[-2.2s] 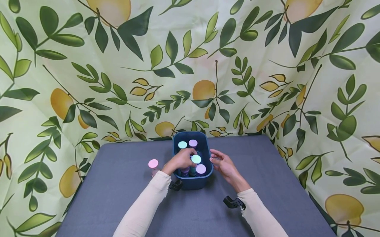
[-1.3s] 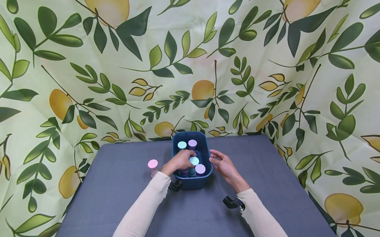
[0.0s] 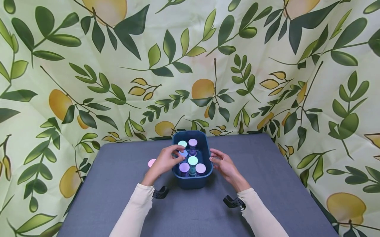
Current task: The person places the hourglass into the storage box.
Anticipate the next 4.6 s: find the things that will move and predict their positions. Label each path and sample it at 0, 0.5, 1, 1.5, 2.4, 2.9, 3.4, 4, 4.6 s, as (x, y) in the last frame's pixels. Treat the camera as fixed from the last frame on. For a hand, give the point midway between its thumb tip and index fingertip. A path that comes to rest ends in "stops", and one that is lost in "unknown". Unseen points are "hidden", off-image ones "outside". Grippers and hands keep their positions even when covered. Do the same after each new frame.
pink hourglass: (152, 163) (152, 163) (152, 163) (152, 163) (154, 169) (150, 169) (145, 160) (154, 148) (171, 142)
left hand: (186, 155) (170, 153) (153, 156) (149, 162) (154, 167) (151, 166) (147, 156) (156, 143) (174, 136)

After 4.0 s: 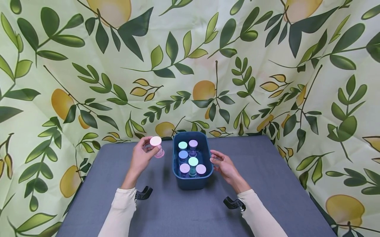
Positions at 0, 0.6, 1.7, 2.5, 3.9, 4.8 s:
pink hourglass: (157, 147) (175, 141) (194, 145) (199, 149) (198, 154) (197, 155)
left hand: (158, 143) (176, 137) (196, 140) (201, 146) (200, 152) (200, 153)

